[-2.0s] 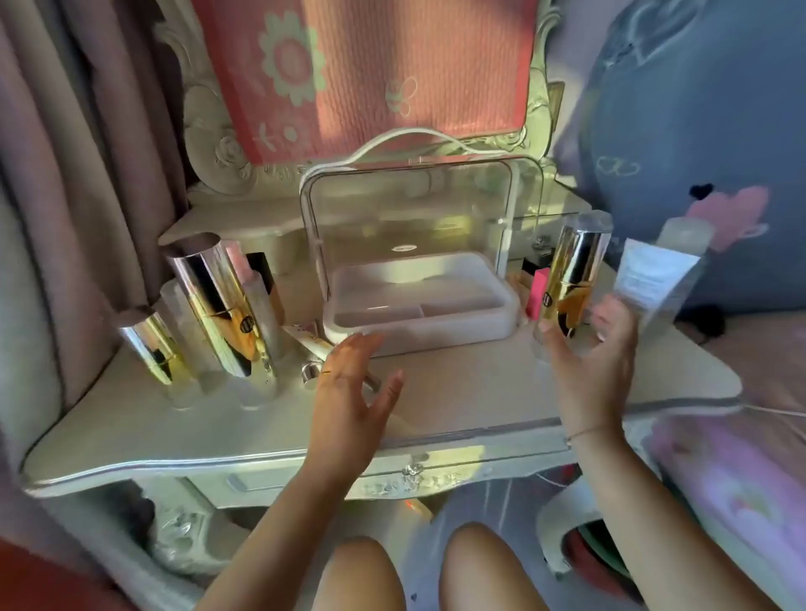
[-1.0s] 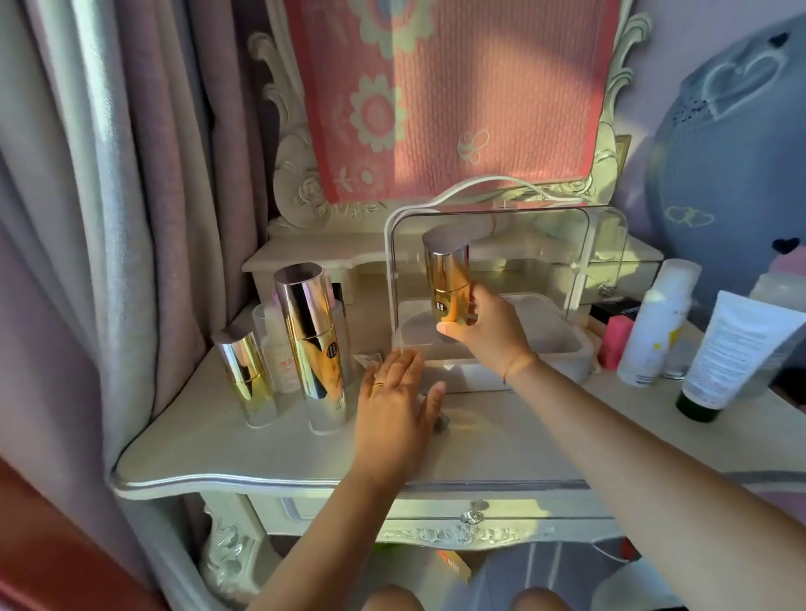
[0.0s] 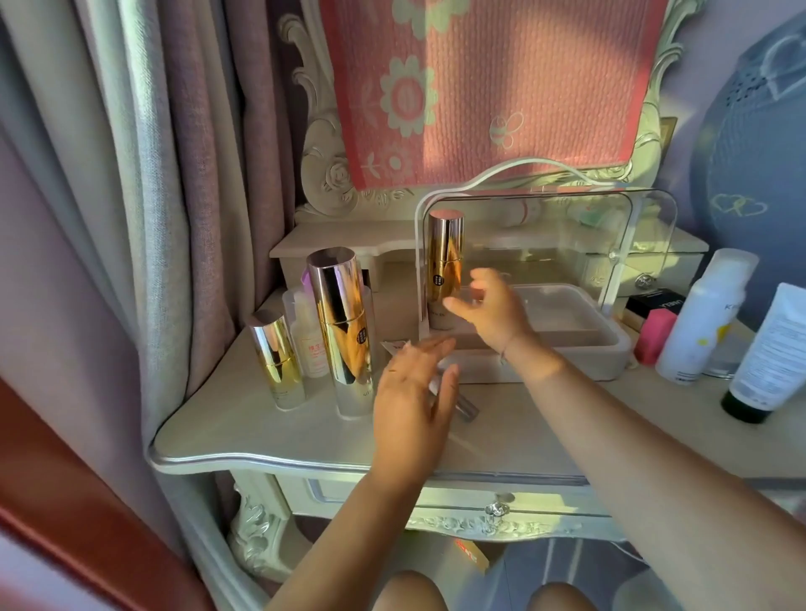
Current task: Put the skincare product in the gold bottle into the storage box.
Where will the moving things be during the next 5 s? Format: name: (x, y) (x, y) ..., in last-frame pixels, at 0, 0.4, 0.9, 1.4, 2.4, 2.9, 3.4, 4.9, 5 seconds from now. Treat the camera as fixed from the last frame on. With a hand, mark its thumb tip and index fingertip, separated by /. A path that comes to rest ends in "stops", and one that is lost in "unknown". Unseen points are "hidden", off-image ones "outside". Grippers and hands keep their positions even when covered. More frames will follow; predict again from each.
tall slim gold bottle: (443, 268) (443, 268) (443, 268) (470, 268) (520, 268) (521, 258) (521, 254) (479, 260) (479, 260)
tall large gold bottle: (345, 334) (342, 328) (409, 287) (461, 268) (475, 260) (468, 261) (446, 265) stops
short gold bottle: (277, 360) (277, 360) (277, 360) (277, 360) (277, 360) (277, 360) (277, 360) (414, 355) (423, 325)
left hand: (457, 363)/(453, 340) (377, 360)/(334, 338) (437, 332)/(416, 312) (476, 308)/(460, 278) (479, 294)/(457, 283) (477, 369)/(474, 336) (475, 369)/(468, 336) (429, 375)/(408, 340) (449, 353)/(431, 325)
right hand: (443, 301)/(468, 277) (509, 355)/(510, 342) (471, 278)/(487, 258) (461, 272)/(458, 268) (507, 281)/(520, 268) (449, 296)/(470, 288) (490, 280)/(511, 281) (424, 398)/(424, 354) (439, 380)/(440, 339)

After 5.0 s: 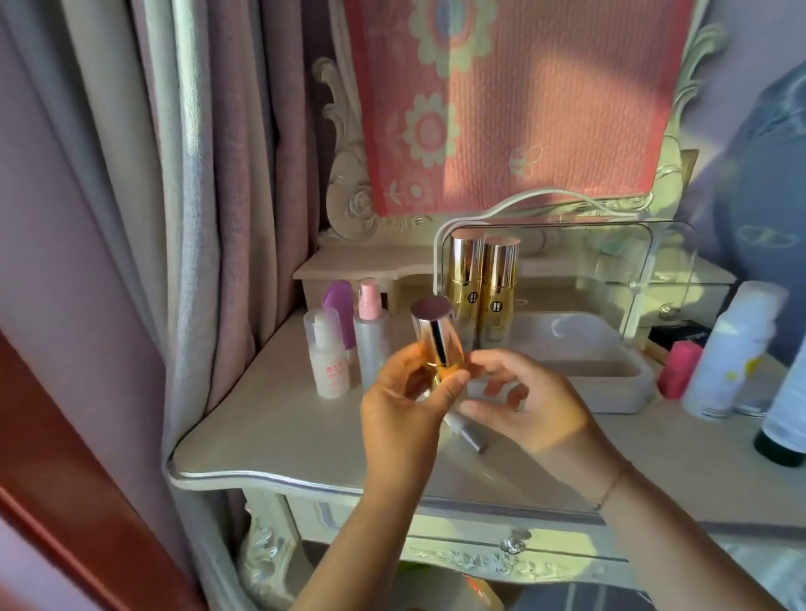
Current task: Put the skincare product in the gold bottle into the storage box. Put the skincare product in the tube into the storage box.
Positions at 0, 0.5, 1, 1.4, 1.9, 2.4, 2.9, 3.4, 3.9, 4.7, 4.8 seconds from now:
short gold bottle: (441, 349) (508, 294) (493, 324) stops
slim white tube: (458, 425) (458, 425) (458, 425) (444, 409) (445, 400) (486, 295) (457, 308) stops
small silver tube: hidden hidden hidden hidden hidden (413, 376) (413, 376) (419, 387) (446, 377) (476, 319) (477, 318)
left hand: (467, 378)/(449, 349) (495, 395)/(476, 356) (489, 395)/(476, 357) (467, 402)/(418, 361) (433, 388)/(433, 375) (442, 391)/(442, 379) (443, 404)/(435, 376) (415, 413)/(412, 388) (416, 420)/(429, 407) (475, 398)/(449, 360) (476, 399)/(448, 359)
right hand: (456, 404)/(457, 363) (491, 316)/(500, 318) (477, 343)/(501, 335) (486, 328)/(511, 323) (452, 410)/(467, 425) (470, 319)/(478, 318) (453, 329)/(456, 337) (478, 347)/(477, 334) (433, 389)/(432, 408) (477, 321)/(478, 334) (479, 321)/(482, 329)

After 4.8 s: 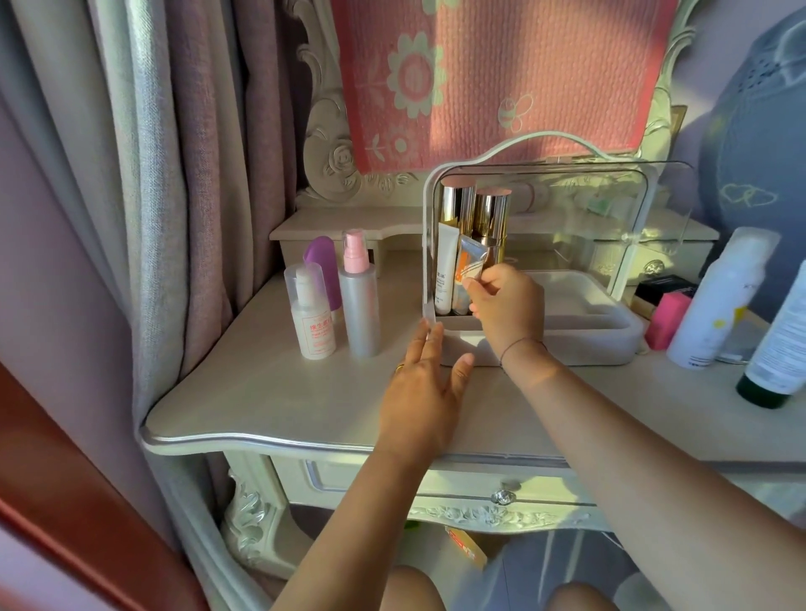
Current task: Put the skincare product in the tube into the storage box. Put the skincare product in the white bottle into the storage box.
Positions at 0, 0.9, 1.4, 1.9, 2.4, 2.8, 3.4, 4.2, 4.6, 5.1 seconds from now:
white and yellow spray bottle: (722, 299) (722, 299) (722, 299) (722, 299) (717, 300) (682, 286) (536, 243) (523, 251) stops
white tube with dark green cap: (781, 345) (781, 345) outside (805, 339) (798, 336) outside outside outside (779, 322) (562, 245)
left hand: (468, 353)/(438, 315) (548, 356)/(523, 318) (552, 353)/(534, 321) (746, 322)/(708, 296) (741, 314)/(704, 285) (695, 311)/(678, 269) (523, 344)/(519, 326) (526, 337)/(521, 326) stops
right hand: (469, 276)/(472, 285) outside (769, 350)/(788, 343) (770, 354)/(789, 350) (769, 353)/(788, 346) (692, 369)/(746, 332) (517, 268)/(528, 262) outside (728, 353)/(742, 341) (539, 266)/(553, 262)

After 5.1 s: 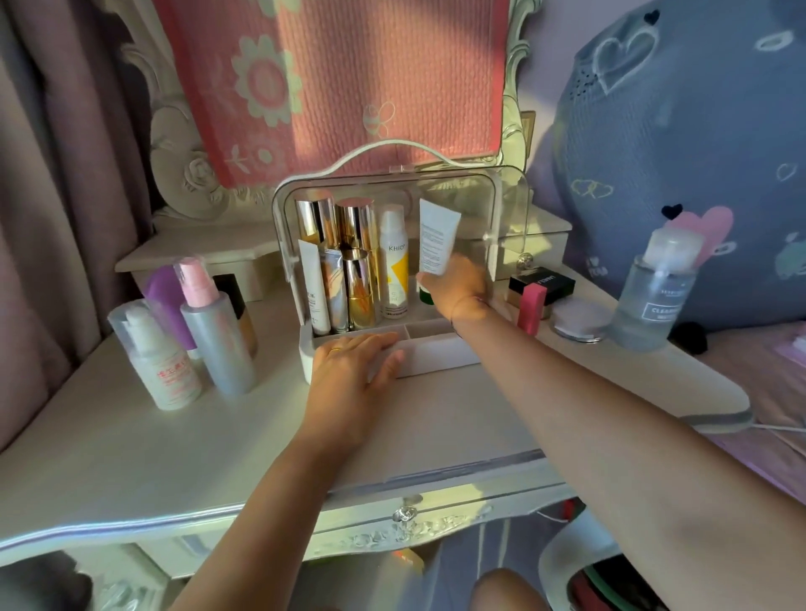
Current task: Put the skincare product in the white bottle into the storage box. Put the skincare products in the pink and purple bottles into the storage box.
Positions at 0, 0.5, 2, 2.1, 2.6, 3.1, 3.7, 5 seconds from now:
white tube with dark green cap: (436, 249) (420, 260) stops
clear cleanser bottle: (655, 291) (655, 291) (456, 251) (453, 255) (452, 265) stops
frosted bottle with pink pump: (215, 329) (215, 329) (215, 329) (215, 329) (215, 329) (215, 329) (215, 329) (378, 297)
left hand: (399, 349)/(399, 336) (399, 349)/(400, 336) (401, 354)/(400, 337) (400, 353)/(399, 335) (400, 352)/(401, 332) (401, 353)/(400, 332) (384, 339)/(384, 318) (394, 336)/(377, 299)
right hand: (416, 272)/(432, 267) (414, 288)/(431, 284) (427, 269)/(464, 250) (432, 272)/(470, 257) (464, 281)/(479, 259) (468, 295)/(450, 289) (450, 312)/(438, 298) (368, 339)/(378, 309)

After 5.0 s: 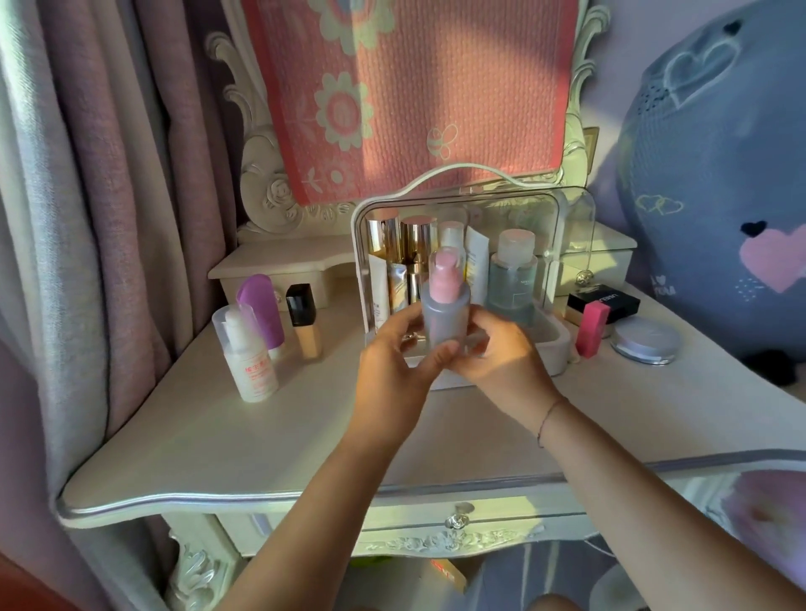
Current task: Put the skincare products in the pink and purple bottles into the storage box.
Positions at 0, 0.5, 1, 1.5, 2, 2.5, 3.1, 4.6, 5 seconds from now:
frosted bottle with pink pump: (445, 309) (449, 282) stops
small white pump bottle with clear cap: (246, 354) (246, 354) (246, 354) (246, 354) (298, 336) (392, 308) (392, 325) stops
purple tube: (262, 314) (262, 314) (262, 314) (262, 314) (262, 314) (262, 314) (262, 314) (269, 315) (317, 356)
left hand: (459, 345)/(443, 310) (442, 369)/(440, 342) (443, 366)/(439, 342) (265, 332)/(191, 332) (328, 352)/(310, 351) (397, 326)/(381, 297) (353, 349)/(357, 333) (275, 321)/(266, 320) (326, 374)/(325, 355)
right hand: (431, 347)/(441, 319) (438, 318)/(455, 307) (455, 317)/(469, 296) (554, 343)/(551, 328) (498, 358)/(499, 334) (380, 348)/(395, 319) (380, 347)/(404, 349) (434, 329)/(442, 309) (362, 394)/(370, 353)

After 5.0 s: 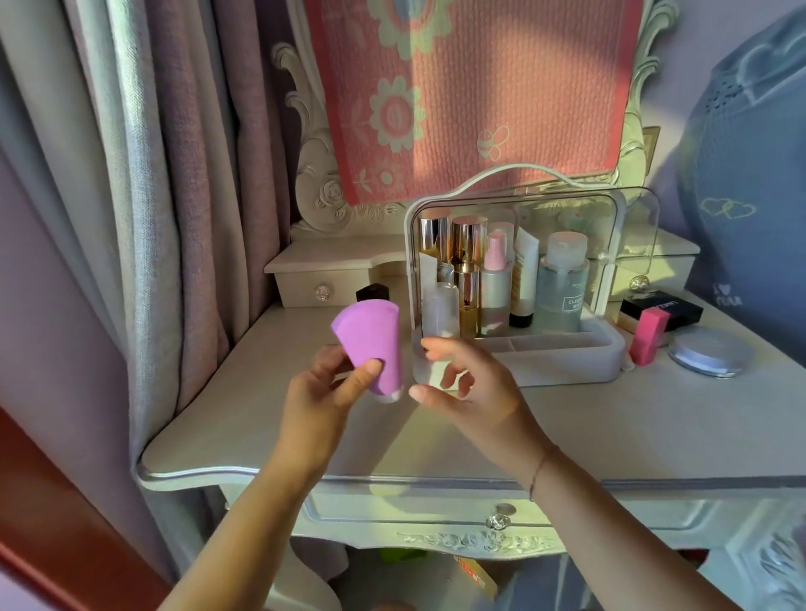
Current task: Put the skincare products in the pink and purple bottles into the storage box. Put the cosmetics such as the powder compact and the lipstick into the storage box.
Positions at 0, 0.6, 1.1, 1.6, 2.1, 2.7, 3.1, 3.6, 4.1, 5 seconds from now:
purple tube: (373, 348) (497, 301) (479, 317) stops
foundation bottle with black cap: (373, 296) (373, 296) (373, 296) (398, 328) (571, 287) (521, 300) stops
round powder compact: (709, 352) (709, 352) (709, 352) (709, 352) (709, 352) (709, 352) (715, 355) (721, 358) (573, 304) (562, 309)
left hand: (379, 365)/(378, 348) (416, 339)/(413, 324) (381, 328)/(342, 322) (413, 340)/(403, 320) (484, 339)/(470, 308) (448, 339)/(411, 324) (445, 341)/(418, 324) (451, 349)/(426, 332) (452, 349)/(425, 331) (445, 348)/(422, 320)
right hand: (412, 388)/(420, 348) (482, 327)/(490, 304) (473, 339)/(486, 335) (504, 361)/(505, 331) (554, 317)/(562, 307) (516, 318)/(526, 326) (673, 328)/(671, 311) (688, 355)/(743, 332) (539, 308)/(588, 272) (541, 317)/(562, 269)

